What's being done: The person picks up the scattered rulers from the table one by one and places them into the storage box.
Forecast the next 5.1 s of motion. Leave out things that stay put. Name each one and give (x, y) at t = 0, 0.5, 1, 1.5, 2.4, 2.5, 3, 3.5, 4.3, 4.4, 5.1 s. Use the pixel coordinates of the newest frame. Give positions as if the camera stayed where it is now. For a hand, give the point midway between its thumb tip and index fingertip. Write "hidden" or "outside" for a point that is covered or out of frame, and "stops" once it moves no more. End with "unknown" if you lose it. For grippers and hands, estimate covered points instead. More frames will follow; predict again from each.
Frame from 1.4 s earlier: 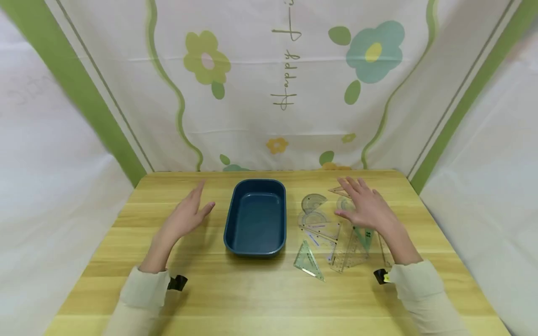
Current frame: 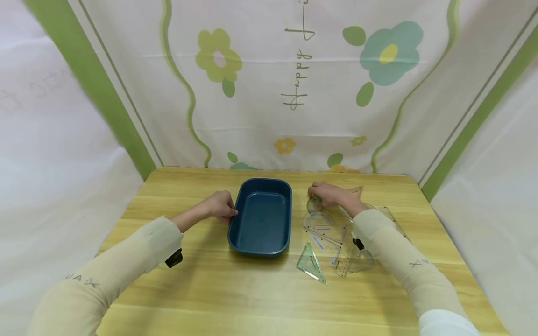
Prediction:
gray-tinted protractor: (314, 204) (315, 203) (321, 196) (318, 194) (280, 204) (275, 203) (258, 204) (262, 219) (267, 222) stops
right hand: (314, 204) (321, 201) (330, 196) (327, 198) (290, 206) (285, 206) (262, 208) (262, 214) (301, 200) (307, 201) (317, 217)

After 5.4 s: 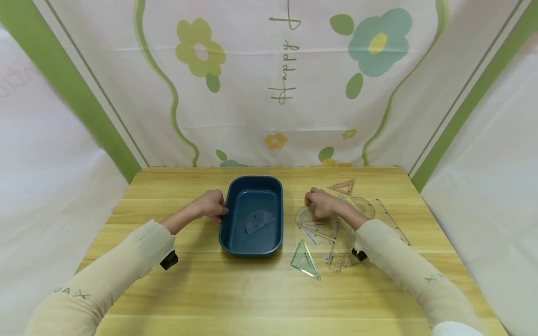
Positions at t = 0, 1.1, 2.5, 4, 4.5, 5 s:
clear protractor: (308, 217) (311, 207) (264, 209) (257, 229) stops
right hand: (310, 214) (316, 206) (268, 206) (283, 209) (307, 218) (325, 226)

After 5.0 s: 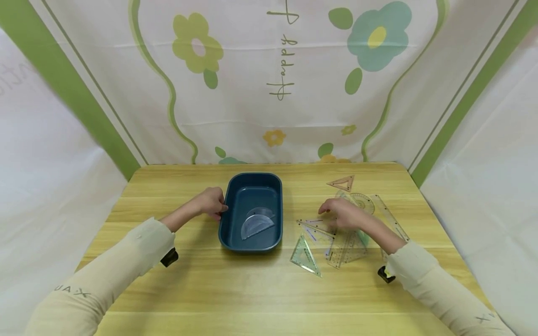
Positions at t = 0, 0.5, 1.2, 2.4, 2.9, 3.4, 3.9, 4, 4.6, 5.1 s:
clear purple set square: (321, 225) (320, 225) (324, 218) (299, 211) (275, 215) (258, 219) stops
right hand: (324, 222) (327, 226) (327, 216) (302, 208) (276, 211) (259, 215) (260, 206) (264, 206) (300, 217) (320, 235)

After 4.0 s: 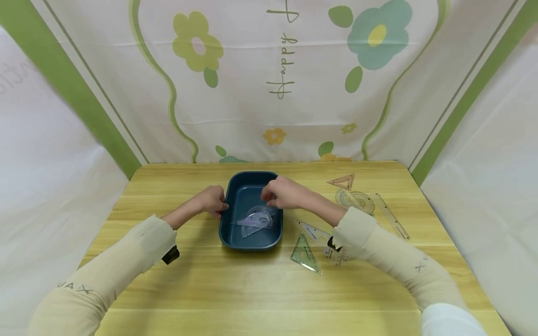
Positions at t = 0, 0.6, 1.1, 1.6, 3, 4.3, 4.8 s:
clear bluish set square: (317, 233) (317, 233) (317, 233) (314, 233) (320, 228) (284, 206) (266, 214)
right hand: (264, 204) (300, 215) (320, 233) (318, 239) (322, 230) (286, 205) (269, 206)

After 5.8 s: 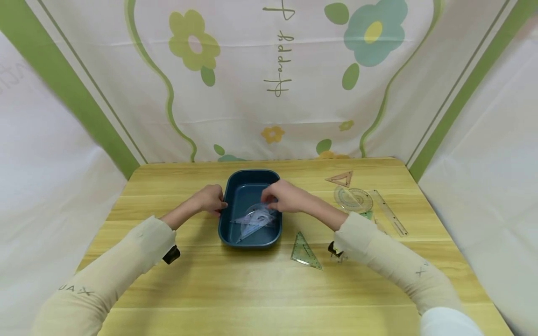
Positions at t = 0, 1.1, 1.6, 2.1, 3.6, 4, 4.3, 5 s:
green transparent set square: (303, 251) (303, 251) (304, 252) (305, 254) hidden (308, 243) (309, 242) (308, 228)
right hand: (264, 208) (303, 248) (302, 257) (305, 257) unknown

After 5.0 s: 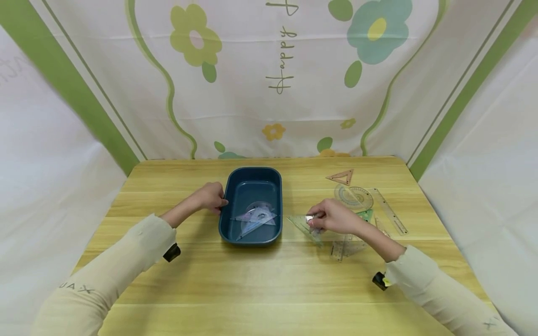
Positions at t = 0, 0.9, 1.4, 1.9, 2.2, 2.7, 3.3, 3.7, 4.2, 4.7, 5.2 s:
green transparent set square: (308, 226) (286, 213) (269, 204) (257, 213) (254, 218) stops
right hand: (308, 224) (286, 211) (273, 202) (254, 205) (251, 209) (256, 206) (312, 226) (334, 233) (343, 234) stops

